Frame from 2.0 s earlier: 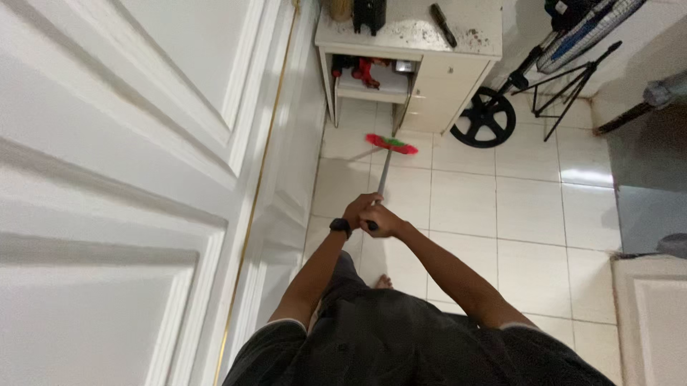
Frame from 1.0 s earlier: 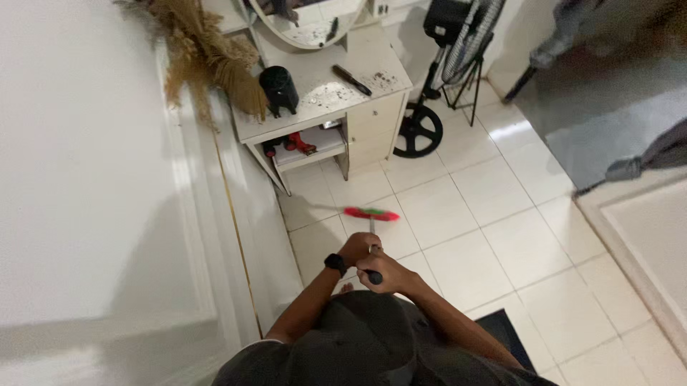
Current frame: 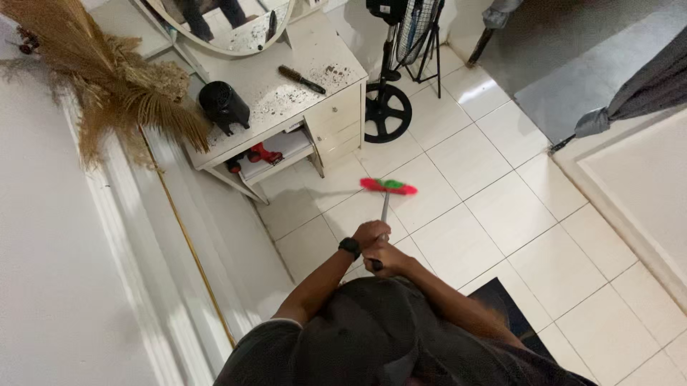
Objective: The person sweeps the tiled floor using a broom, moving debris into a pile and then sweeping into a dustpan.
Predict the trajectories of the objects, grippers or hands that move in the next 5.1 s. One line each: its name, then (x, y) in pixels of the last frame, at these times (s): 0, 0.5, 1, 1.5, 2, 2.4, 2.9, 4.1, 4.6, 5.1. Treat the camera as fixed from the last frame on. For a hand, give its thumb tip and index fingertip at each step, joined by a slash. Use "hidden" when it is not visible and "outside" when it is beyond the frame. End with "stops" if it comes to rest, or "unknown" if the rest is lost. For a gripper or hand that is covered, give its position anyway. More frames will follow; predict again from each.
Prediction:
red and green broom with gray handle: (386, 200) (395, 218) (383, 224) (356, 167) (377, 157) (398, 163) (451, 73) outside outside outside
left hand: (391, 236)/(391, 232) (410, 250)/(406, 247) (387, 254)/(383, 250) (350, 206)/(353, 201) (365, 202)/(370, 195) (389, 199)/(382, 195) (422, 120)/(431, 110) (458, 56)/(454, 56) (465, 29)/(467, 18) (459, 32)/(465, 11)
right hand: (366, 264)/(376, 264) (399, 269)/(408, 271) (371, 264)/(377, 268) (317, 229)/(323, 230) (330, 226)/(336, 227) (371, 199)/(375, 201) (389, 123)/(394, 126) (445, 25)/(450, 28) outside outside

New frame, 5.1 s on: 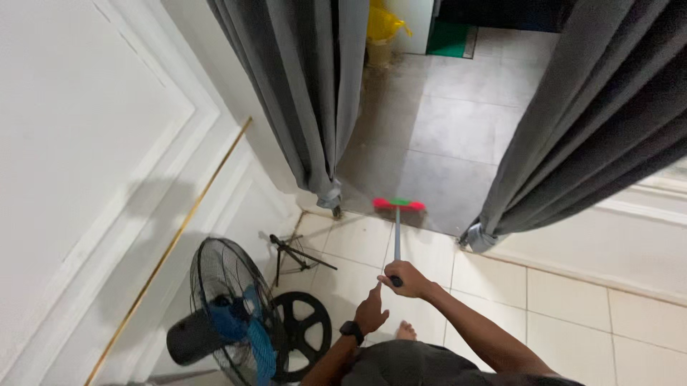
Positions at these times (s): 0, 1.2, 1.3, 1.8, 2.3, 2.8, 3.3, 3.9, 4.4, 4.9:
red and green broom with gray handle: (398, 222) (461, 276) (461, 267) (467, 262) (497, 261) (465, 293) (528, 285) outside outside outside
left hand: (390, 309)/(378, 277) (444, 303)/(451, 303) (442, 303)/(450, 299) (443, 302)/(448, 300) (454, 306)/(460, 304) (436, 317)/(447, 317) (463, 310)/(481, 306) (516, 370)/(547, 383) outside outside
right hand: (378, 278)/(394, 283) (428, 309)/(439, 321) (415, 314)/(426, 325) (417, 307)/(426, 318) (427, 295)/(431, 304) (408, 301)/(417, 315) (448, 292)/(451, 298) (502, 357)/(502, 366) (570, 380)/outside outside

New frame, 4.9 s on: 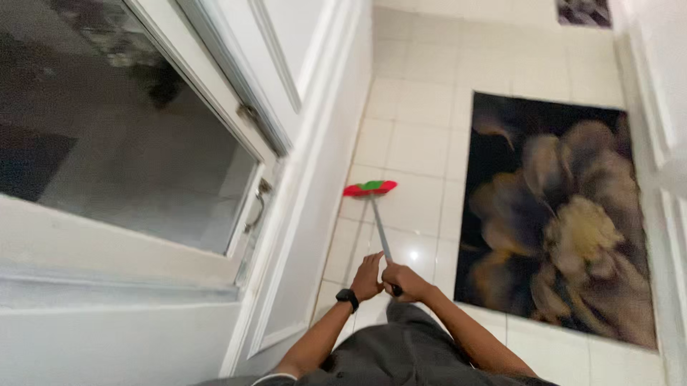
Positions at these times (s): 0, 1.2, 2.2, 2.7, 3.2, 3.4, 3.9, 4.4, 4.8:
red and green broom with gray handle: (377, 212) (457, 131) (362, 110) (346, 103) (352, 62) (349, 81) (362, 102) (384, 72) (368, 117)
left hand: (390, 280)/(383, 249) (443, 209)/(445, 182) (376, 153)/(381, 146) (355, 135)/(350, 118) (343, 147)/(330, 123) (350, 142)/(339, 116) (371, 135)/(375, 133) (377, 120)/(379, 113) (372, 159)/(375, 153)
right hand: (394, 287)/(393, 285) (448, 205)/(445, 198) (354, 137)/(357, 143) (338, 130)/(344, 135) (332, 113)/(341, 118) (325, 135)/(342, 136) (341, 144)/(357, 143) (356, 133)/(369, 136) (350, 170)/(348, 169)

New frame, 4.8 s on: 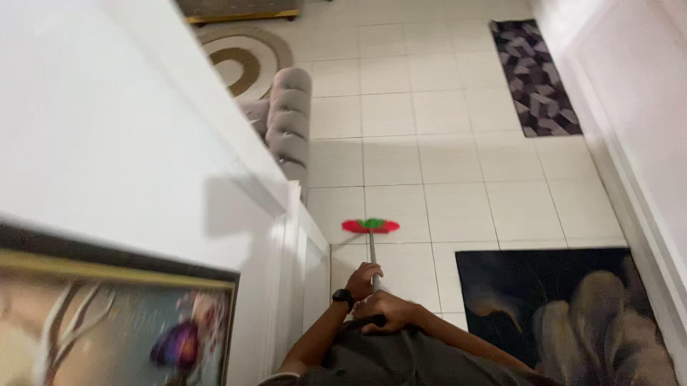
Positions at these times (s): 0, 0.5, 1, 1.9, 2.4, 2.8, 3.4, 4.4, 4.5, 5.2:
red and green broom with gray handle: (371, 239) (378, 195) (394, 107) (382, 75) (350, 34) (344, 44) (365, 14) outside outside outside
left hand: (380, 279)/(382, 273) (388, 235)/(385, 228) (397, 150)/(403, 144) (392, 113)/(392, 110) (362, 67)/(365, 63) (357, 68)/(360, 67) (360, 15)/(369, 10) outside outside outside
right hand: (364, 331)/(359, 322) (368, 266)/(386, 263) (396, 163)/(409, 161) (389, 106)/(392, 102) (349, 68)/(356, 69) (340, 66)/(343, 68) (372, 46)/(375, 41) (362, 20)/(369, 21) (361, 13)/(365, 15) (352, 26)/(358, 26)

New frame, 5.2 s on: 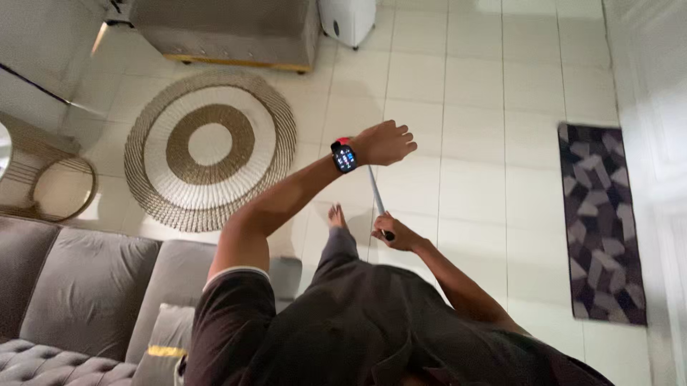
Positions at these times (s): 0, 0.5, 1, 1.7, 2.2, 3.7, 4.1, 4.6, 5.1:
red and green broom with gray handle: (372, 180) (336, 183) (325, 120) (325, 111) (345, 149) (424, 56) (485, 56) (516, 82) (547, 61)
left hand: (402, 150)/(401, 147) (342, 202)/(350, 196) (341, 174)/(341, 168) (337, 163)/(333, 155) (348, 189)/(347, 187) (400, 93)/(403, 91) (440, 94)/(445, 91) (474, 117)/(476, 113) (500, 101)/(500, 98)
right hand: (373, 235)/(383, 236) (333, 232)/(344, 234) (319, 188)/(328, 190) (319, 169)/(330, 172) (324, 178)/(333, 183) (394, 49)/(393, 63) (417, 69)/(417, 79) (458, 89)/(459, 98) (495, 70)/(496, 76)

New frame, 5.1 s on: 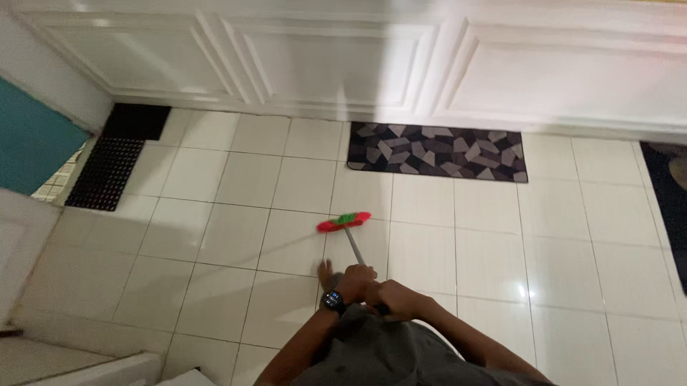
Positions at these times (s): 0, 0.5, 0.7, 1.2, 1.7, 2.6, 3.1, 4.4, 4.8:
red and green broom with gray handle: (349, 235) (299, 166) (284, 159) (266, 141) (254, 153) (308, 157) (323, 205) (437, 175) (478, 151)
left hand: (375, 284)/(367, 281) (323, 218)/(315, 214) (304, 208)/(295, 205) (283, 197)/(280, 191) (276, 201)/(272, 199) (292, 197)/(298, 196) (312, 237)/(312, 231) (399, 220)/(405, 217) (443, 184)/(450, 185)
right hand: (371, 310)/(379, 309) (303, 231)/(308, 231) (274, 213)/(284, 215) (261, 209)/(271, 213) (228, 183)/(237, 192) (260, 168)/(261, 178) (281, 197)/(281, 207) (369, 203)/(369, 214) (426, 145)/(427, 153)

